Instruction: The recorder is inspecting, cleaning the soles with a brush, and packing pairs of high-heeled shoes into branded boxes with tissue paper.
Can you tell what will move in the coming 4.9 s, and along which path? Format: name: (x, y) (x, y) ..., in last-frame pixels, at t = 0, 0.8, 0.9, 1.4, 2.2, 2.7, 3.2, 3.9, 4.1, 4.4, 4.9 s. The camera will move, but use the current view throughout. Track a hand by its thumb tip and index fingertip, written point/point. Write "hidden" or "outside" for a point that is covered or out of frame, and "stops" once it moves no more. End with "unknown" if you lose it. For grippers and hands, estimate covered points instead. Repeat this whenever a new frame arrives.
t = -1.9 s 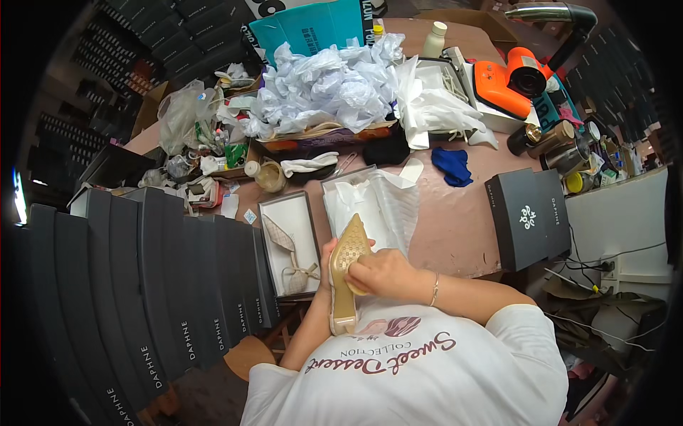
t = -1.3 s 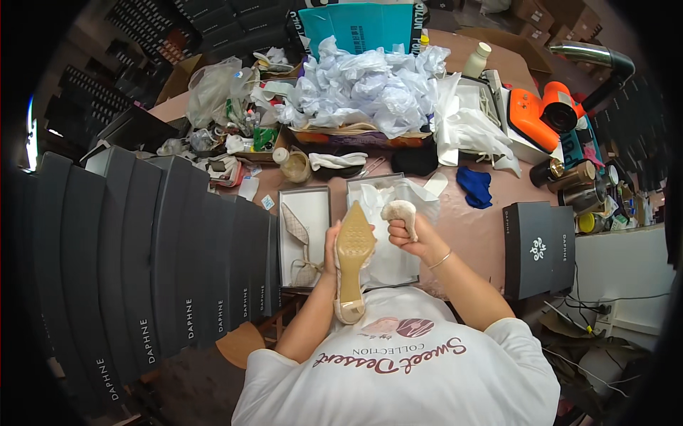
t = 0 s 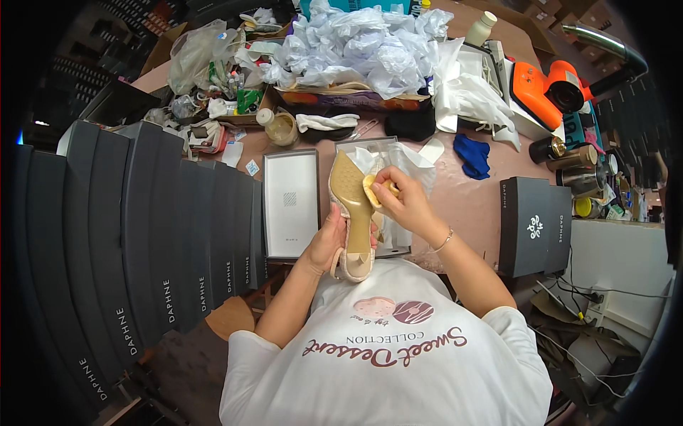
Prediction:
cream checked high-heeled shoe: (375, 225) (375, 225) (375, 225) (375, 225) (375, 225) (375, 225) (375, 225) (368, 190) (367, 188) (349, 203) (371, 230)
cream checked high-heeled shoe: (353, 216) (351, 227) (350, 227) (351, 225) (349, 223) (356, 224) (346, 223) (303, 203) stops
yellowish sole-cleaning pad: (374, 190) (355, 246) (355, 247) (381, 191) (362, 243) (366, 257) (376, 185) (434, 207) (420, 210) (433, 208) (386, 179)
left hand: (329, 202)/(371, 212) (322, 221)/(371, 225) (324, 220)/(372, 226) (319, 225)/(369, 232) (328, 225)/(374, 224) (323, 224)/(376, 228) (315, 215)/(361, 229) (377, 234)/(366, 213) (374, 225)/(363, 205) (354, 217)/(360, 205) (349, 223)/(381, 244)
right hand: (375, 188)/(381, 185) (363, 253)/(365, 249) (363, 253)/(366, 248) (380, 207)/(385, 205) (371, 262)/(365, 251) (370, 270)/(368, 264) (377, 182)/(377, 180) (435, 198)/(426, 198) (422, 200)/(415, 201) (436, 192)/(431, 195) (384, 191)/(390, 182)

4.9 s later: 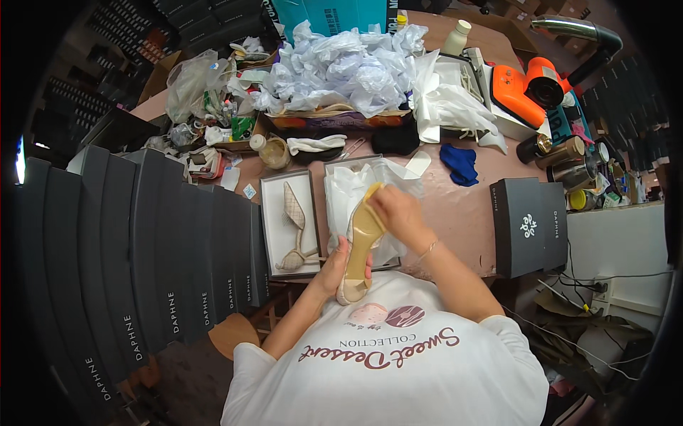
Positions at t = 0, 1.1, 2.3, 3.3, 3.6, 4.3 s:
cream checked high-heeled shoe: (361, 243) (372, 222) (285, 241) (360, 222) (408, 204) (469, 287)
cream checked high-heeled shoe: (296, 223) (334, 225) (288, 207) stops
yellowish sole-cleaning pad: (372, 194) (411, 134) stops
white fabric dust bag: (345, 208) (345, 208) (345, 208) (345, 208) (358, 212) (469, 203)
left hand: (339, 237)/(372, 256) (326, 237)/(340, 228) (318, 224)/(327, 210) (369, 260)/(376, 247) (352, 182)/(352, 177) (368, 210)/(371, 207)
right hand: (371, 205)/(377, 197) (388, 222)/(367, 222) (352, 271)/(342, 261) (382, 277)/(380, 237) (408, 257)/(401, 228) (452, 248)/(410, 228)

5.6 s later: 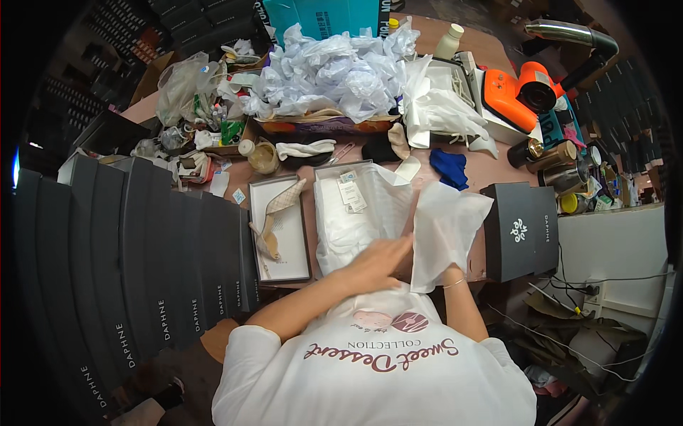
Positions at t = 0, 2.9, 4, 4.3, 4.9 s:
cream checked high-heeled shoe: (275, 215) (354, 250) (369, 224) (377, 220) (366, 235)
white fabric dust bag: (444, 229) (445, 250) stops
white fabric dust bag: (347, 234) (258, 231) (346, 199) (365, 205) (369, 228)
left hand: (401, 279)/(411, 241) (287, 220)/(289, 204) (352, 238)/(362, 222) (371, 266)/(389, 252) (324, 238)/(327, 233)
right hand: (424, 235)/(429, 225) (420, 235)/(386, 229) (381, 229)/(367, 215) (398, 219)/(374, 200) (410, 237)/(420, 227)

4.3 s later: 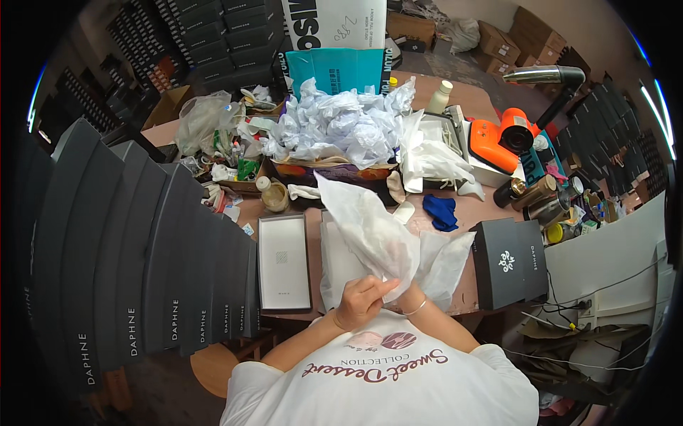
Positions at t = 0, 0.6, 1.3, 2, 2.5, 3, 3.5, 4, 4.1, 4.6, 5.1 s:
white fabric dust bag: (443, 266) (443, 266) (443, 266) (443, 266) (443, 266) (443, 266) (453, 268) (449, 262) (442, 265) (354, 266) (352, 254)
white fabric dust bag: (372, 232) (377, 248) (363, 267) (335, 271) (353, 257) (353, 257) (353, 257) (353, 257) (353, 257) hidden hidden
translucent white packing sheet: (384, 244) (384, 244) (384, 244) (384, 244) (370, 245) (413, 242) (417, 242) (407, 240) (407, 240) (407, 240) (405, 250)
left hand: (374, 288)/(391, 274) (335, 261)/(338, 257) (313, 279)/(322, 269) (316, 309)/(331, 317) (345, 302)/(344, 289) (352, 273)/(356, 253) (399, 287)/(405, 274) (410, 254)/(417, 256) (413, 257)/(421, 254) (327, 264)/(318, 226) (317, 283)/(307, 274)
right hand: (398, 248)/(378, 234) (410, 261)/(417, 252) (332, 317)/(336, 309) (343, 282)/(351, 272) (356, 281)/(361, 265) (429, 220)/(441, 209) (434, 300)/(450, 275) (443, 254)/(437, 241) (427, 263)/(422, 250) (383, 297)/(380, 262) (405, 290)/(402, 292)

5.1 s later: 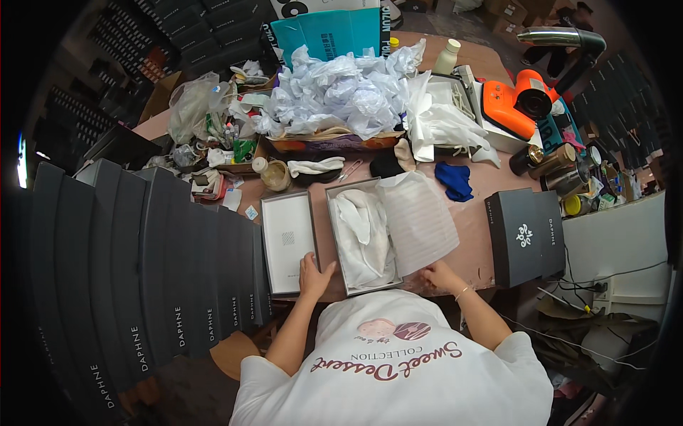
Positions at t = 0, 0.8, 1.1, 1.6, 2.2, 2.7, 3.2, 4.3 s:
dark gray shoebox base: (364, 237) (364, 237) (352, 248) (506, 238) (508, 253) (515, 240) stops
dark gray shoebox lid with white interior: (290, 243) (378, 228) (356, 243) (522, 242) (532, 239) (539, 236) stops
translucent white packing sheet: (418, 224) (337, 221) hidden hidden hidden hidden hidden hidden
left hand: (327, 262)/(316, 252) (354, 264)/(346, 253) (334, 275)/(334, 272) (478, 269)/(473, 247) (519, 245)/(505, 236) (498, 223)/(484, 228) (485, 235)/(479, 252) (381, 322)/(373, 313)
right hand: (419, 265)/(416, 267) (399, 231)/(399, 227) (371, 246)/(376, 238) (530, 248)/(528, 236) (451, 348)/(448, 347) (475, 323)/(474, 319) (468, 345)/(467, 343) (453, 318)/(451, 309)

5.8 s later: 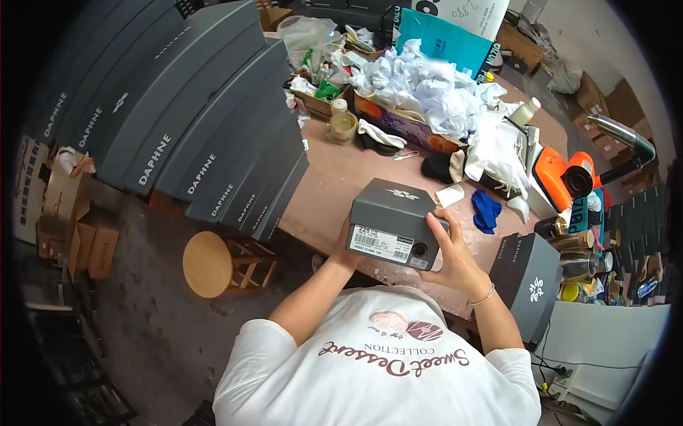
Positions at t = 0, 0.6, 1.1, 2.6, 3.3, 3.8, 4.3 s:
dark gray shoebox base: (392, 245) (391, 222) (416, 197) stops
dark gray shoebox lid with white interior: (398, 206) (397, 211) (336, 203) (338, 180) stops
pale pink shoe in white dust bag: hidden hidden (418, 214) (418, 214) (419, 200) (394, 202) (398, 207)
left hand: (368, 207)/(382, 199) (368, 221)/(369, 228) (308, 200)/(299, 177) (389, 230)/(394, 223) (409, 223)/(414, 210) (390, 220)/(400, 199) (365, 230)/(375, 213)
right hand: (423, 273)/(429, 218) (420, 247)/(416, 257) (375, 246)/(386, 225) (391, 247)/(389, 235) (414, 203)/(422, 184) (422, 204)/(424, 191) (411, 254)/(416, 244)

